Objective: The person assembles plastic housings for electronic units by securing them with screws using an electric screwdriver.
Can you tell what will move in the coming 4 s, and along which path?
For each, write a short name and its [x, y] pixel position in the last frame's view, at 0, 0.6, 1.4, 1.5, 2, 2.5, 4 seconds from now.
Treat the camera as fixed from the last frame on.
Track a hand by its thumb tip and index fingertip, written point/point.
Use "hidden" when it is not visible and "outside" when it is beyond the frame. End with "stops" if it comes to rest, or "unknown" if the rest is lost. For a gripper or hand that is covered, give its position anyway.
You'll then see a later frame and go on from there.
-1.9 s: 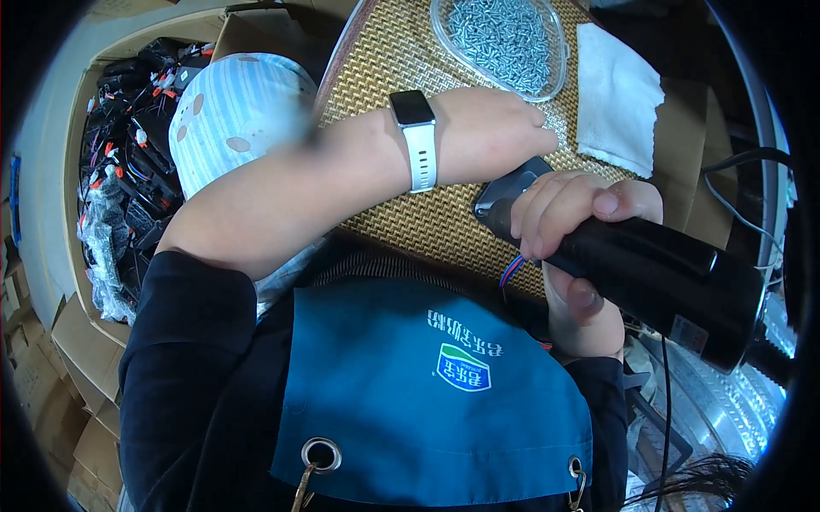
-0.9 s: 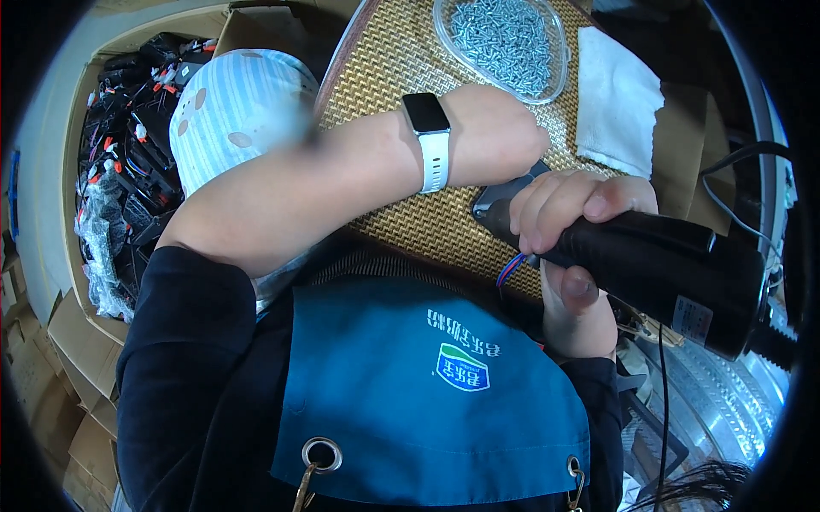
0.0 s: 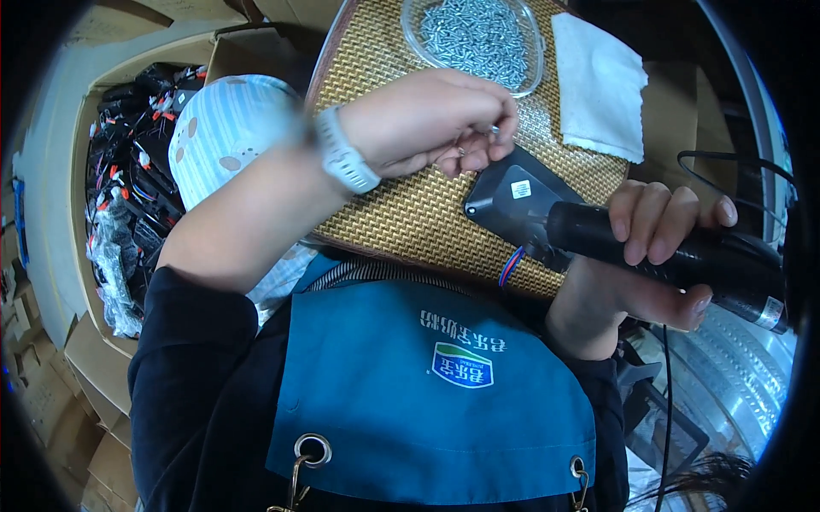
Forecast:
black electric screwdriver: [666, 250] [623, 176] [654, 174] [662, 166] [653, 178] [667, 199] [697, 285]
left hand: [493, 141]/[499, 149] [468, 219]/[451, 205] [471, 174]/[465, 162] [470, 176]/[466, 165] [467, 178]/[468, 169] [471, 178]/[470, 165] [511, 91]/[525, 49]
right hand: [695, 328]/[728, 202] [670, 173]/[647, 125] [677, 182]/[660, 98] [658, 173]/[648, 89] [648, 187]/[636, 99] [626, 218]/[629, 115] [727, 308]/[733, 233]

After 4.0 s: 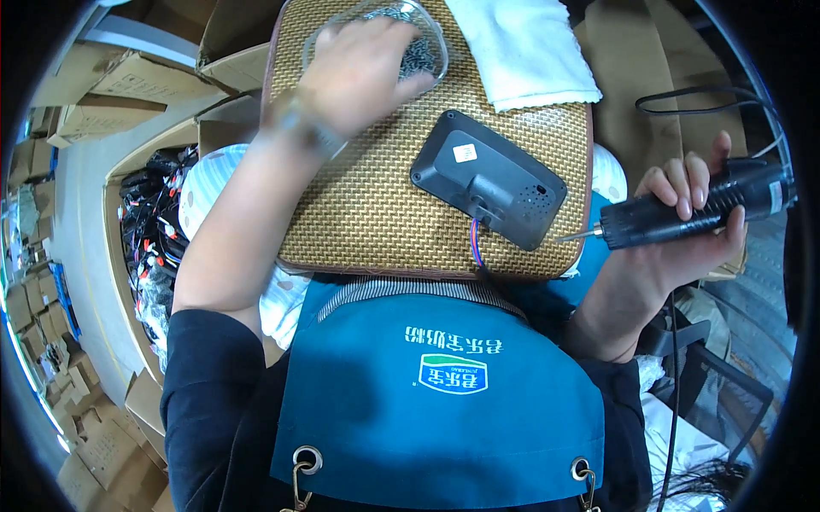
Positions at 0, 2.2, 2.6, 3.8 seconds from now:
black electric screwdriver: [692, 209] [555, 188] [551, 172] [563, 172]
left hand: [422, 88]/[419, 45] [213, 1]/[237, 2] [206, 22]/[211, 30] [204, 174]/[212, 172]
right hand: [738, 224]/[713, 126] [565, 203]/[529, 161] [565, 190]/[526, 163] [579, 179]/[538, 156]

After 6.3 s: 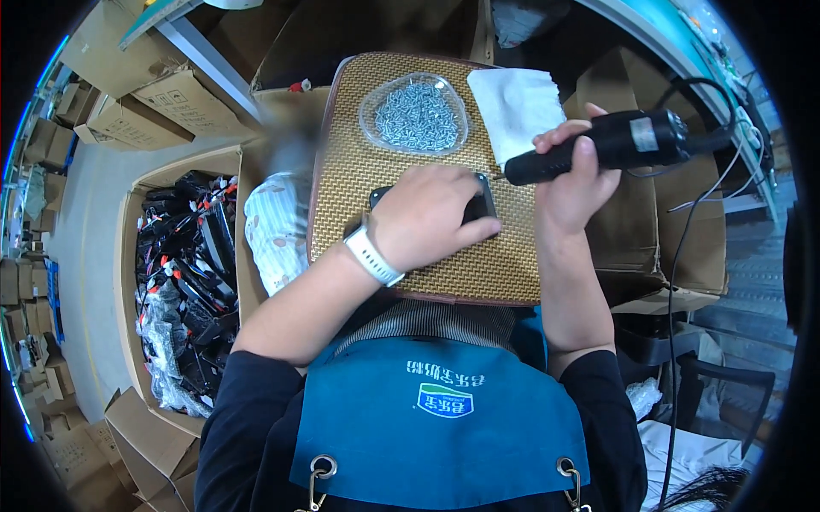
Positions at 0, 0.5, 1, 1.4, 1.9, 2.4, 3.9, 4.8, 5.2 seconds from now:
black electric screwdriver: [596, 145] [564, 128] [563, 120] [595, 149] [620, 229] [591, 205] [588, 169] [563, 141] [483, 94]
black electronic unit with cable: [442, 202] [437, 205] [439, 213] [438, 214] [438, 214] [428, 196] [429, 201] [424, 200] [462, 209]
left hand: [496, 229]/[470, 195] [482, 209]/[475, 175] [481, 206]/[477, 176] [483, 178]/[474, 171] [431, 101]/[423, 91] [457, 232]/[487, 210] [487, 199]/[494, 189] [366, 237]/[362, 179] [421, 238]/[421, 185]
right hand: [580, 133]/[585, 105] [536, 124]/[541, 95] [528, 115]/[537, 95] [586, 140]/[585, 105] [620, 235]/[617, 172] [565, 205]/[573, 156] [563, 159]/[572, 129] [564, 143]/[552, 80] [447, 100]/[458, 67]

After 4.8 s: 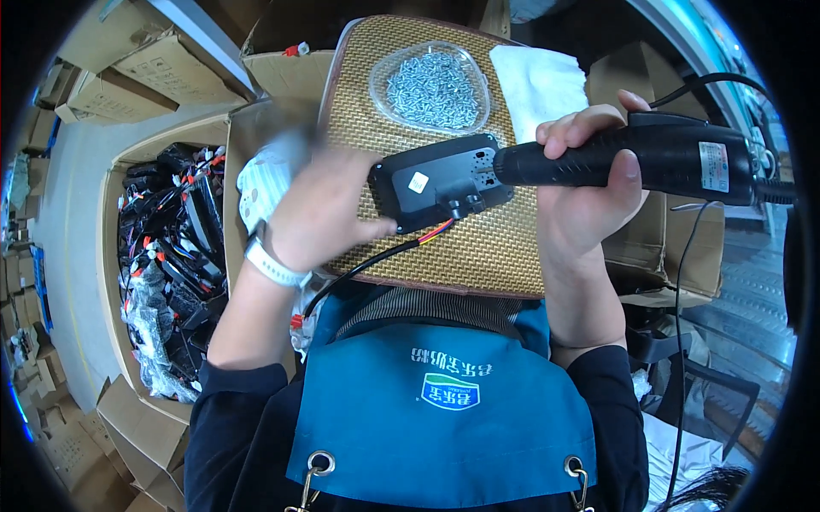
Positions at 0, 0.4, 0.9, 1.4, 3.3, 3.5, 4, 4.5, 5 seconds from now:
black electric screwdriver: [628, 156] [542, 84] [531, 87] [540, 88] [555, 201] [586, 222] [581, 184] [549, 149] [536, 138]
black electronic unit with cable: [441, 182] [482, 196] [483, 195] [480, 198] [488, 189] [490, 189] [482, 176] [471, 173] [471, 174]
left hand: [378, 221]/[376, 156] [437, 224]/[442, 168] [439, 225]/[446, 166] [442, 224]/[455, 166] [450, 220]/[484, 176] [453, 219]/[463, 175] [441, 202]/[465, 158] [443, 198]/[465, 160] [441, 202]/[464, 166]
right hand: [637, 164]/[618, 85] [504, 83]/[512, 46] [485, 98]/[492, 59] [497, 93]/[504, 59] [511, 200]/[541, 145] [591, 225]/[590, 149] [581, 199]/[581, 110] [532, 152]/[522, 91] [473, 163]/[479, 102]

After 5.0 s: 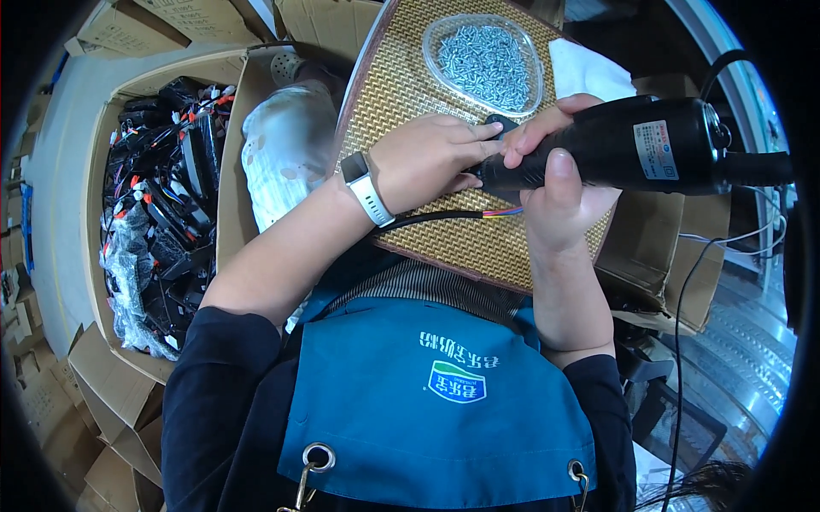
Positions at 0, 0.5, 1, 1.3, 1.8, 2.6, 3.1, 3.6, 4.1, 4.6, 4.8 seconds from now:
black electric screwdriver: [615, 147] [676, 247] [686, 280] [685, 290] [627, 250] [603, 240] [595, 241] [695, 276] [709, 301] [718, 286] [697, 274]
black electronic unit with cable: [510, 160] [536, 172] [531, 180] [544, 187] [542, 220] [521, 197] [491, 176] [519, 173] [518, 178] [520, 169] [416, 111]
black plastic housing cover: hidden hidden hidden hidden [551, 174] [542, 165] [531, 161] [681, 193] [689, 272] [710, 267] hidden
left hand: [471, 182]/[504, 149] [474, 180]/[470, 169] [503, 111]/[479, 101] [505, 189]/[558, 142] [509, 197]/[558, 195] [506, 233]/[518, 183] [507, 249]/[531, 195] [476, 227]/[512, 180] [482, 206]/[522, 147] [477, 199]/[504, 184] [343, 121]/[351, 83]
right hand: [550, 155]/[557, 90] [707, 272]/[701, 191] [707, 299]/[710, 233] [700, 303]/[701, 247] [625, 259]/[609, 208] [622, 239]/[583, 190] [616, 236]/[591, 192] [699, 295]/[704, 242] [689, 304]/[696, 299] [703, 285]/[707, 299] [688, 278]/[697, 289]

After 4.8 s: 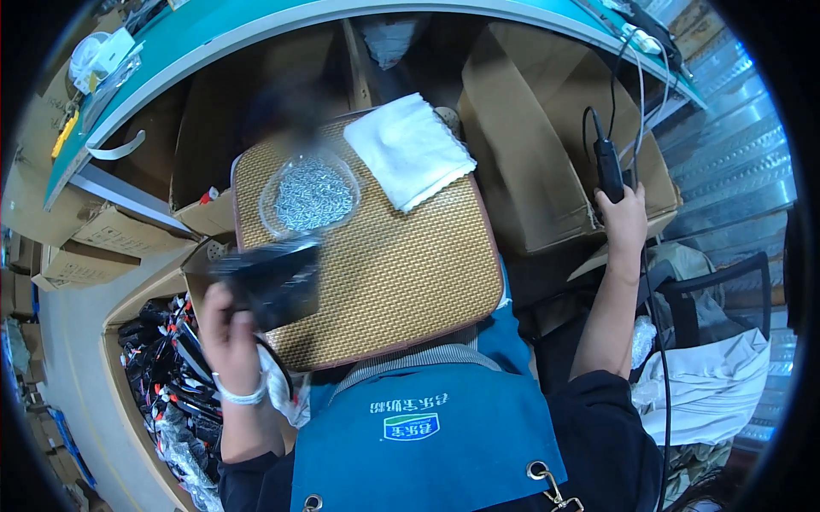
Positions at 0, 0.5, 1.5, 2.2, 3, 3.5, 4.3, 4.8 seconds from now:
black electric screwdriver: [609, 173] [561, 192] [456, 241] [449, 243] [452, 240] [450, 245] [450, 246] [442, 250]
black electronic unit with cable: [269, 282] [161, 238] hidden hidden hidden hidden hidden hidden
black electronic unit with cable: hidden hidden hidden hidden [154, 362] [145, 373] [346, 299] [352, 289]
left hand: [240, 312]/[228, 291] [154, 251]/[158, 234] [198, 271]/[197, 267] [202, 340]/[188, 335] [178, 360]/[170, 367] [139, 401]/[126, 370] [339, 303]/[340, 264] [371, 297]/[362, 265]
right hand: [601, 186]/[622, 183] [554, 183]/[538, 167] [463, 213]/[431, 216] [446, 210]/[425, 216] [448, 212]/[425, 219] [445, 214]/[425, 219] [446, 214]/[426, 219] [440, 220]/[417, 234]

